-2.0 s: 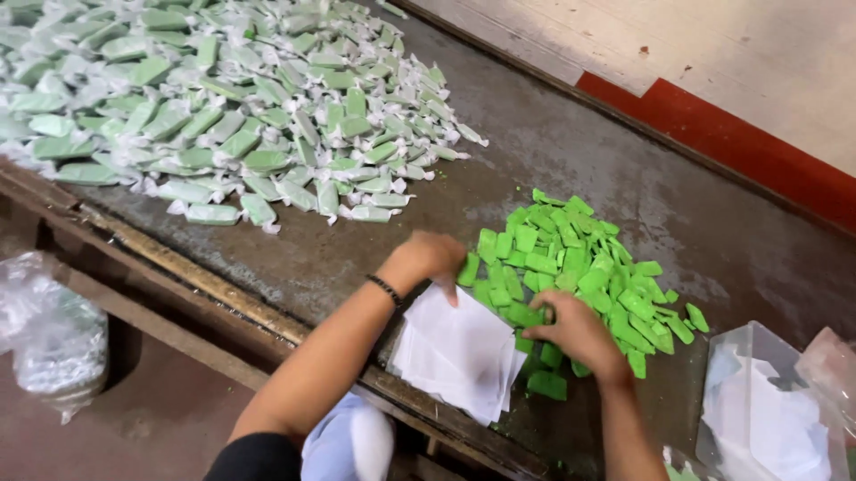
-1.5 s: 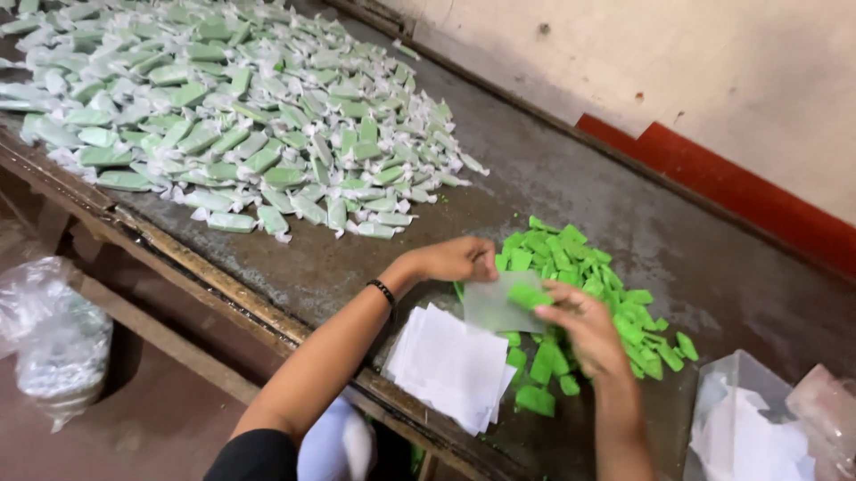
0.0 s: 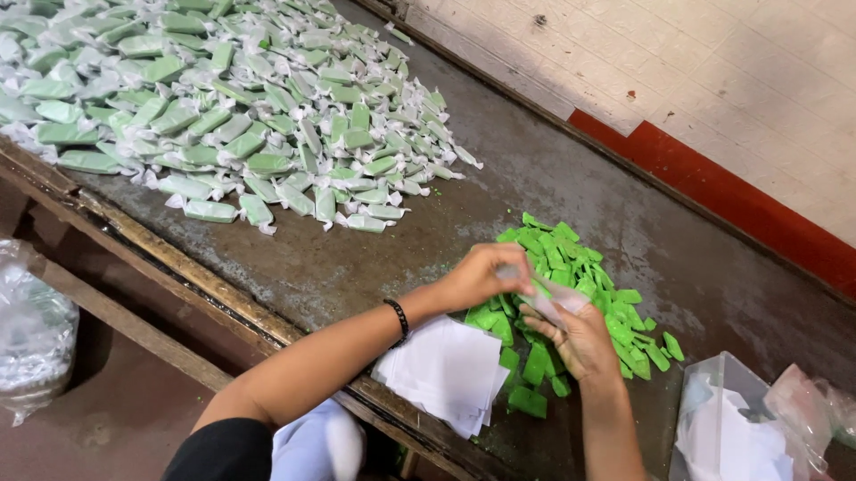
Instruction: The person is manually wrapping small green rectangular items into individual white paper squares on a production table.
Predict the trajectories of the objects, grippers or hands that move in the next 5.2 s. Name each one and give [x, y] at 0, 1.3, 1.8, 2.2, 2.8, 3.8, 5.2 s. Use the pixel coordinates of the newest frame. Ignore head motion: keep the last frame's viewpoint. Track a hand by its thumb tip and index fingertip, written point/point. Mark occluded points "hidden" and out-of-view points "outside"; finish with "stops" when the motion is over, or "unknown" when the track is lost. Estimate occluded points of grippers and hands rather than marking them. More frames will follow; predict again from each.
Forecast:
green rectangular candy: [542, 290] [552, 293] [421, 30] hidden hidden hidden hidden
white paper square: [548, 294] [552, 293] [421, 30] hidden hidden hidden hidden
green rectangular candy: hidden hidden hidden [527, 374] [531, 317] [525, 292] [534, 286]
white paper square: [448, 367] [448, 367] [448, 367] [448, 367] [466, 311] [503, 281] [534, 281]
left hand: [535, 297]/[531, 286] [532, 279]/[520, 294] [458, 297]/[457, 293] [438, 301]/[444, 299] [466, 291]/[457, 279] [516, 293]/[530, 251] [532, 281]/[527, 275]
right hand: [544, 302]/[544, 288] [578, 286]/[586, 295] [501, 324]/[497, 300] [531, 394]/[519, 345] [545, 321]/[549, 289] [545, 288]/[543, 286] [573, 286]/[558, 262]

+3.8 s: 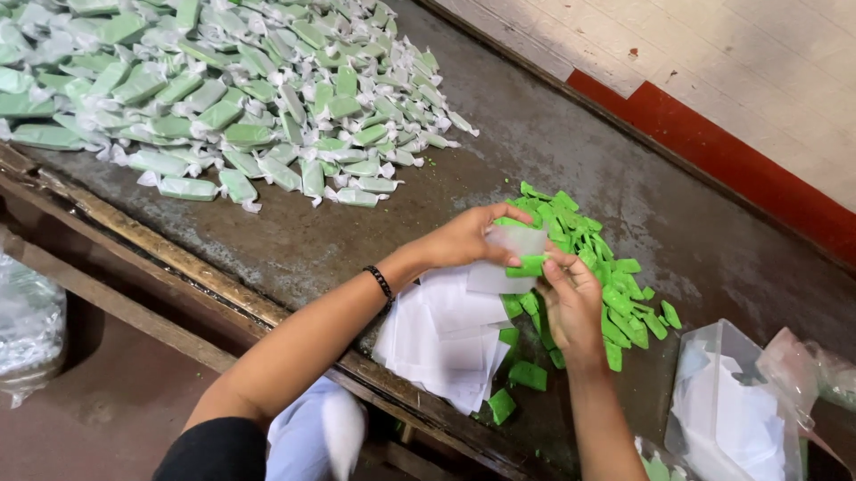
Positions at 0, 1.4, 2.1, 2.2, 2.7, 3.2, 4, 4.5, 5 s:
green rectangular candy: [527, 266] [537, 260] [544, 262] [545, 265] [557, 271] hidden hidden hidden hidden
white paper square: [508, 259] [542, 259] [542, 264] [542, 268] [554, 273] hidden hidden hidden hidden
green rectangular candy: [528, 375] [528, 375] [528, 375] [528, 375] [528, 375] [528, 375] [533, 392] [524, 303] [519, 275]
white paper square: [464, 301] [464, 301] [464, 301] [464, 301] [464, 301] [464, 301] [512, 256] [502, 281] [522, 279]
left hand: [518, 268]/[533, 223] [535, 255]/[529, 248] [530, 272]/[531, 257] [530, 268]/[539, 252] [529, 264]/[529, 277] [468, 248]/[461, 211] [484, 217]/[486, 217] [507, 256]/[507, 258] [507, 267]/[520, 231]
right hand: [547, 262]/[545, 259] [578, 259]/[562, 234] [559, 273]/[563, 262] [570, 267]/[571, 263] [592, 266]/[595, 271] [547, 338]/[542, 331] [524, 401]/[527, 387] [526, 297]/[528, 288] [542, 277]/[539, 270]

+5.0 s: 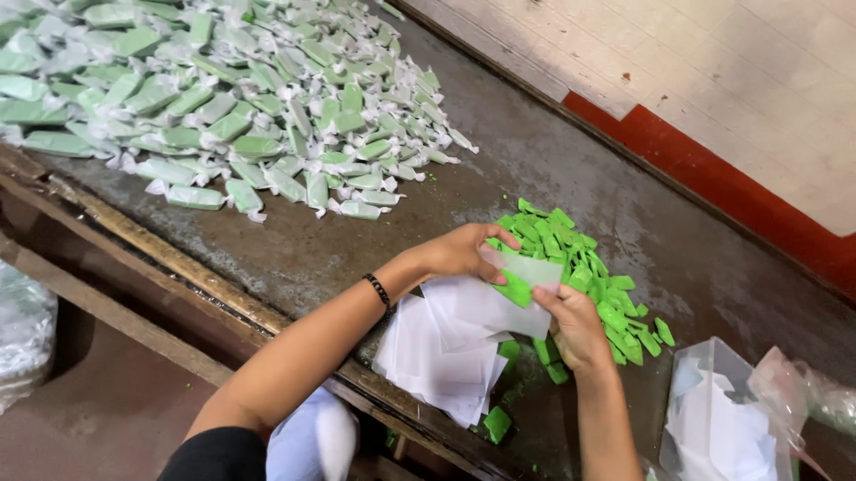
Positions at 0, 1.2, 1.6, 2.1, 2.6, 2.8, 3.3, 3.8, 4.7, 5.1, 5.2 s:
green rectangular candy: [514, 287] [544, 271] [539, 270] [535, 285] [548, 278] [549, 277] [559, 233] [448, 197] [314, 154] stops
white paper square: [516, 290] [544, 270] [550, 269] [539, 274] [547, 276] [550, 276] [559, 233] [443, 195] [314, 154] stops
green rectangular candy: hidden hidden hidden hidden hidden hidden hidden [524, 339] [524, 287] [529, 280] [531, 277]
white paper square: hidden hidden hidden hidden [478, 310] [478, 310] [478, 310] [465, 269] [527, 279] [527, 269] [535, 275]
left hand: [502, 279]/[515, 245] [499, 220]/[515, 190] [530, 269]/[520, 259] [540, 281]/[536, 268] [533, 282]/[545, 257] [538, 272]/[533, 274] [515, 228]/[523, 209] [459, 262]/[452, 250] [511, 286]/[524, 260] [521, 286]/[535, 233] [519, 280]/[530, 229]
right hand: [536, 290]/[533, 283] [558, 277]/[558, 272] [559, 283]/[581, 246] [543, 287]/[563, 268] [570, 279]/[569, 279] [569, 278]/[572, 285] [582, 272]/[565, 272] [529, 352]/[532, 331] [531, 289]/[543, 282] [534, 287]/[545, 271] [538, 282]/[548, 273]

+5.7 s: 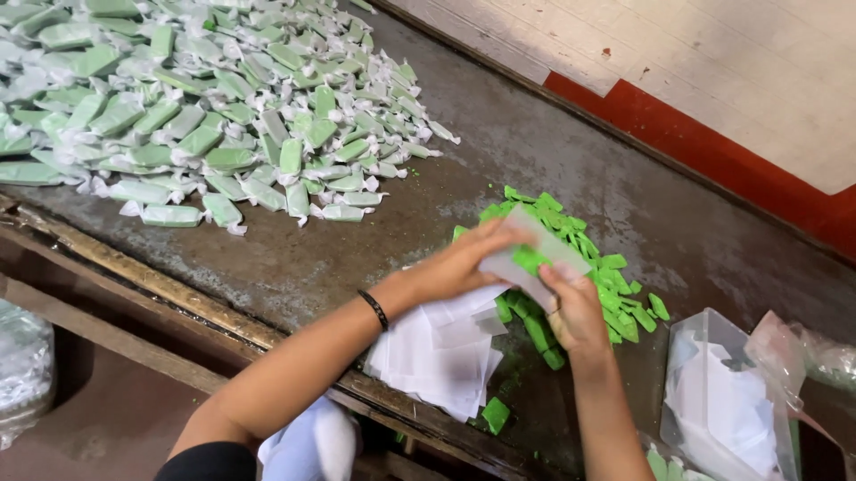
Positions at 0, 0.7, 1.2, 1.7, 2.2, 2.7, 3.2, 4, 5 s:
green rectangular candy: [531, 259] [527, 266] [540, 269] [508, 64] hidden hidden hidden hidden hidden
white paper square: [532, 255] [527, 266] [540, 269] [508, 64] hidden hidden hidden hidden hidden
white paper square: hidden hidden hidden [487, 292] [487, 292] [477, 295] [485, 314] [471, 316] [493, 238]
stack of white paper squares: [432, 353] [432, 353] [432, 353] [459, 343] [444, 345] [451, 347] [440, 351] [441, 360] [450, 362]
left hand: [509, 279]/[538, 237] [518, 277]/[523, 259] [518, 257]/[507, 272] [480, 238]/[485, 197] [560, 399]/[564, 395] [546, 352]/[532, 314] [479, 310]/[430, 272] [443, 327]/[432, 310] [492, 239]/[481, 237]
right hand: [540, 262]/[542, 263] [540, 275]/[542, 264] [562, 265]/[567, 263] [529, 272]/[528, 267] [538, 279]/[539, 271] [559, 268]/[570, 266] [547, 289]/[546, 280] [484, 338]/[494, 281] [566, 277]/[567, 259]

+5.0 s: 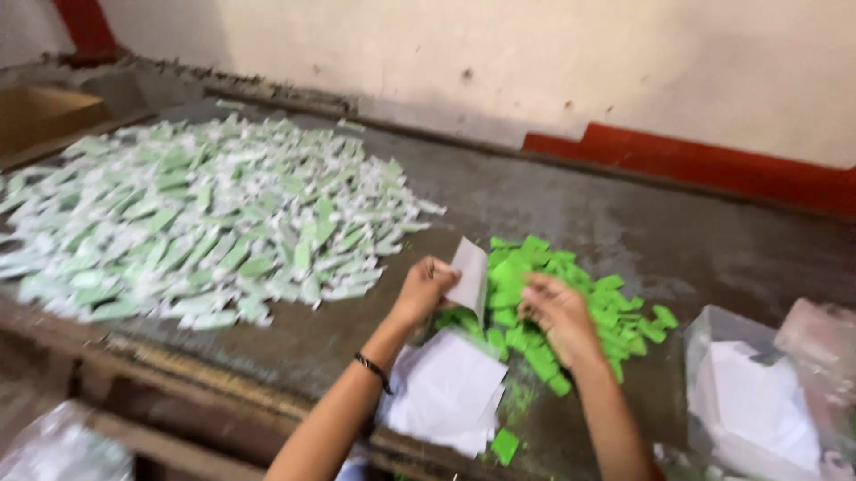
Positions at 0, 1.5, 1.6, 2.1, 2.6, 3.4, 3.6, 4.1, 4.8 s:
green rectangular candy: [512, 281] [494, 296] [494, 296] [501, 298] [494, 304] [507, 298] [500, 296] [455, 217] hidden
white paper square: [468, 277] [494, 295] [495, 296] [501, 287] [493, 296] [507, 300] [501, 298] [457, 217] hidden
white paper square: hidden hidden hidden hidden hidden [455, 379] [455, 379] [455, 379] [471, 332]
left hand: [459, 275]/[453, 277] [484, 291]/[480, 275] [485, 290]/[482, 273] [495, 309]/[489, 296] [494, 301]/[485, 277] [491, 306]/[496, 291] [482, 291]/[479, 306] [441, 252]/[448, 242] [447, 332]/[445, 329]
right hand: [528, 293]/[528, 279] [500, 300]/[512, 280] [502, 299]/[507, 291] [507, 303]/[509, 303] [499, 308]/[512, 271] [529, 292]/[540, 292] [525, 292]/[536, 295] [528, 284]/[524, 273] [502, 336]/[502, 329]

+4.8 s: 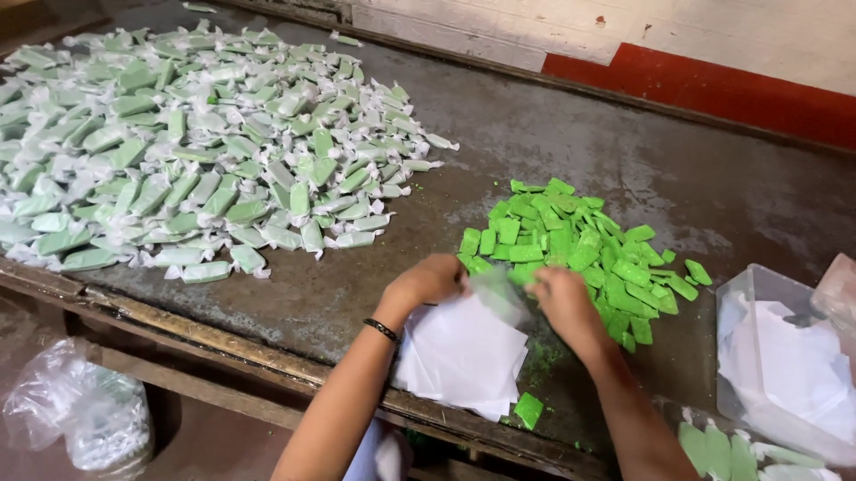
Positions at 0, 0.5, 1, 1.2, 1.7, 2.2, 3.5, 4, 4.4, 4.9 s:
green rectangular candy: [526, 274] [508, 272] [515, 260] [515, 260] [530, 255] [510, 247] [549, 276] [246, 44] hidden hidden
white paper square: [495, 294] [498, 275] [517, 264] [518, 264] [525, 256] [512, 239] [548, 276] [246, 44] hidden hidden
white paper square: hidden hidden hidden [478, 318] [478, 318] [478, 318] [478, 318] [478, 318] [457, 232] [496, 274]
left hand: [466, 291]/[463, 287] [503, 281]/[501, 253] [512, 269]/[508, 232] [513, 267]/[512, 243] [472, 236]/[476, 175] [504, 244]/[492, 234] [534, 290]/[517, 292] [478, 231]/[475, 212] [462, 234]/[459, 222] [513, 283]/[519, 258]
right hand: [529, 298]/[528, 289] [515, 274]/[524, 251] [526, 268]/[534, 263] [529, 261]/[533, 261] [540, 264]/[541, 253] [534, 269]/[547, 219] [567, 260]/[577, 258] [503, 328]/[510, 316] [489, 319]/[497, 280] [495, 285]/[504, 257]

